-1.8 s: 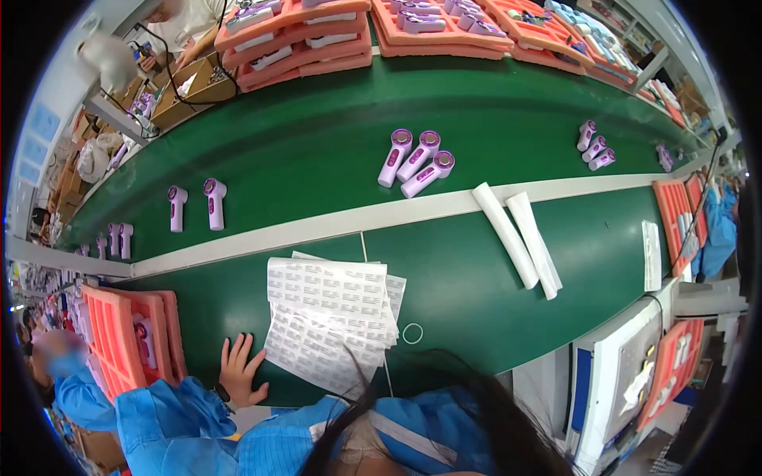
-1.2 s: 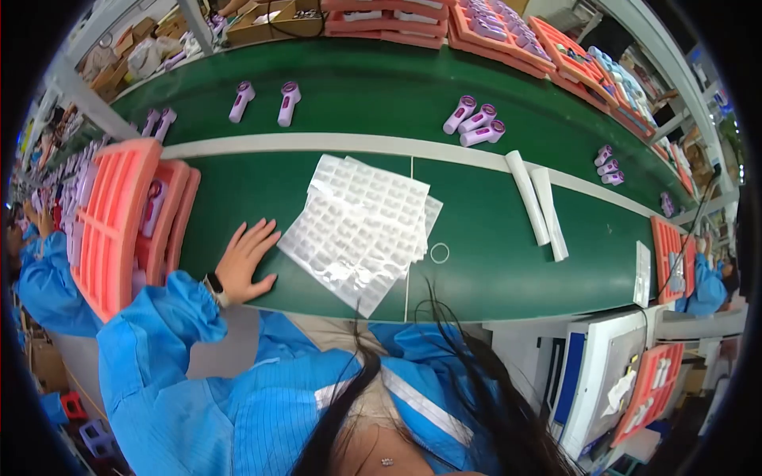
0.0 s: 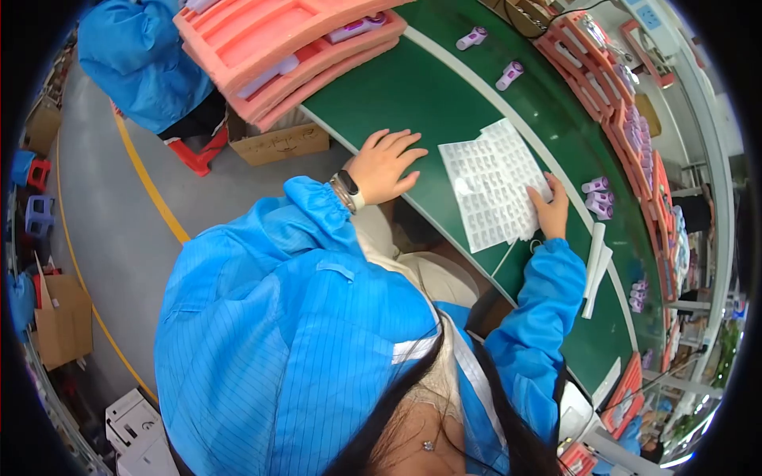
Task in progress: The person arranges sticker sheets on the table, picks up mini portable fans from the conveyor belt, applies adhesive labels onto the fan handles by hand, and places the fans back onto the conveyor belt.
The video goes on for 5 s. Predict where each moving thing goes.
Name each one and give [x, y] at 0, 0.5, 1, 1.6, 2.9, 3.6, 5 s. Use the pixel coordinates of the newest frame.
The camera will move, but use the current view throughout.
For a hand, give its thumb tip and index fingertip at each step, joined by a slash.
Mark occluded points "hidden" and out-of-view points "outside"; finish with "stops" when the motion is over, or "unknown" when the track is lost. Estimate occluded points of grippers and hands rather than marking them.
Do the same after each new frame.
white rolled backing papers: [596, 267] [596, 267] [596, 267] [596, 267] [554, 199] [300, 180] hidden
printed sticker sheet: [518, 167] [514, 148] [508, 143] [510, 152] [505, 144] stops
left hand: [414, 174]/[424, 152] [498, 126]/[506, 103] [498, 119]/[497, 113] [498, 130]/[498, 123] [514, 187]/[538, 149] [272, 197]/[277, 197] [279, 155]/[275, 156]
right hand: [530, 190]/[546, 174] [538, 164]/[537, 157] [531, 164]/[535, 158] [529, 165]/[533, 158] [564, 211]/[567, 194] [541, 203]/[549, 193] [393, 178]/[373, 136]

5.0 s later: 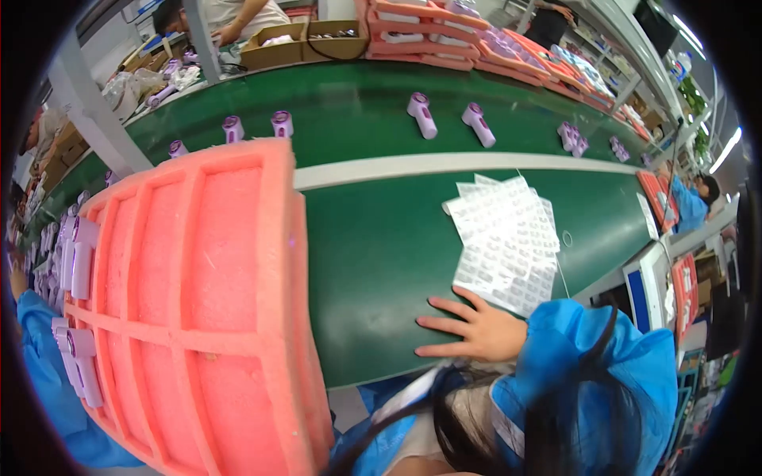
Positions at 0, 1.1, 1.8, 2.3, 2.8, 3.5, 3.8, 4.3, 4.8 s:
printed sticker sheet: [492, 208] [472, 208] [490, 212] [502, 211] [506, 215] [513, 218] [520, 213] stops
bunch of three purple mini fans: [421, 115] [421, 115] [421, 115] [421, 115] [421, 115] [421, 115] [421, 115] [485, 116] [502, 112]
left hand: [285, 377]/[282, 379] [532, 286]/[531, 265] [491, 195]/[481, 191] [495, 196]/[487, 193] [502, 201]/[495, 197] [495, 196]/[492, 184] [484, 174]/[481, 161] [414, 126]/[398, 122] [517, 140]/[493, 124]
right hand: [461, 350]/[420, 352] [516, 191]/[510, 178] [516, 189]/[510, 177] [523, 190]/[522, 176] [518, 198]/[514, 176] [514, 198]/[513, 176] [533, 180]/[546, 156] [520, 130]/[535, 96] [528, 123]/[549, 103]

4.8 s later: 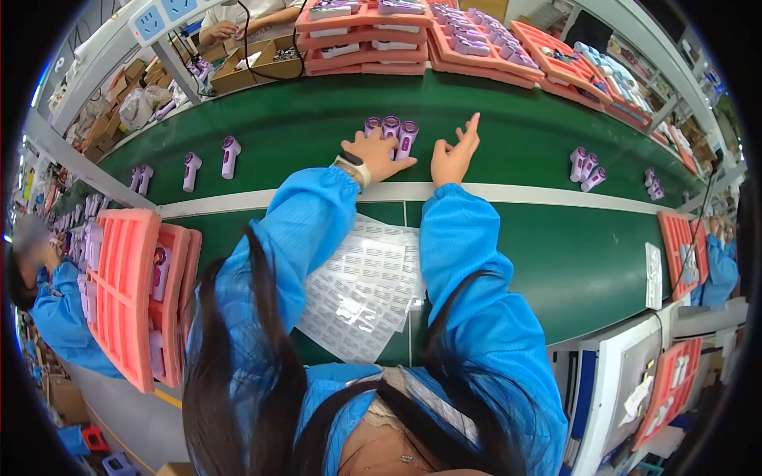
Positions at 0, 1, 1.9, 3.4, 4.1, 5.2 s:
bunch of three purple mini fans: [392, 133] [170, 209] [178, 197] [192, 187] [185, 187] [390, 151]
left hand: [411, 166]/[393, 146] [141, 217]/[180, 213] [160, 190]/[178, 208] [183, 193]/[232, 164] [187, 199]/[237, 153] [392, 170]/[386, 152]
right hand: [444, 142]/[477, 114] [281, 207]/[439, 83] [320, 149]/[423, 76] [272, 192]/[286, 165] [253, 219]/[256, 208] [611, 464]/[661, 387]

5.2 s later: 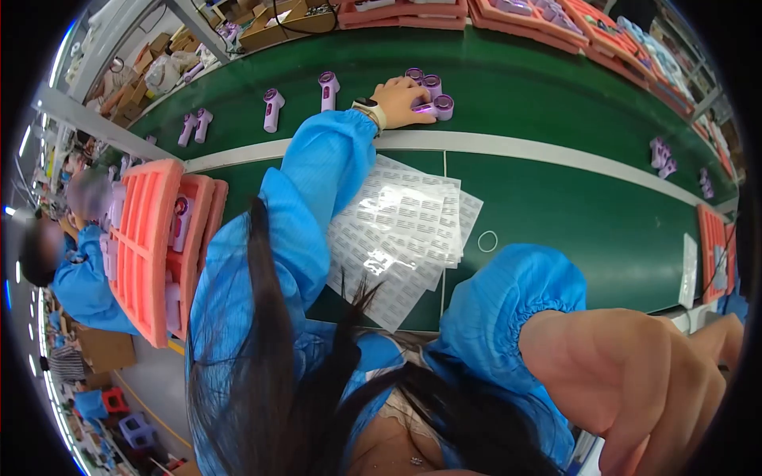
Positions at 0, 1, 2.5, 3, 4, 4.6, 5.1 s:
printed sticker sheet: [407, 205] [380, 204] [355, 201] stops
bunch of three purple mini fans: [429, 95] [410, 92] stops
pair of purple mini fans: [300, 100] [300, 100] [300, 100] [361, 82] [178, 102] [200, 97] [214, 91]
left hand: [431, 119]/[425, 101] [337, 188]/[328, 174] [328, 169]/[319, 158] [395, 84]/[359, 78] [184, 123]/[242, 78] [201, 107]/[236, 75] [204, 112]/[271, 64]

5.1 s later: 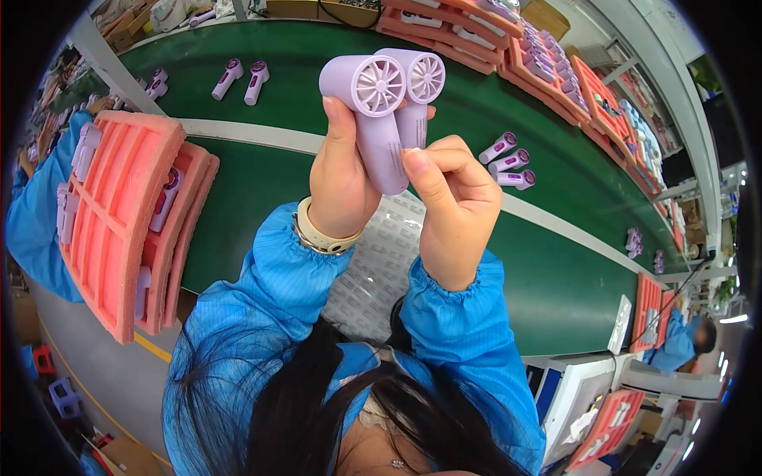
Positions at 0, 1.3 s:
pair of purple mini fans: [387, 113] [407, 115]
left hand: [302, 101]/[401, 88] [400, 127]/[397, 108]
right hand: [400, 161]/[405, 157] [549, 202]/[560, 203]

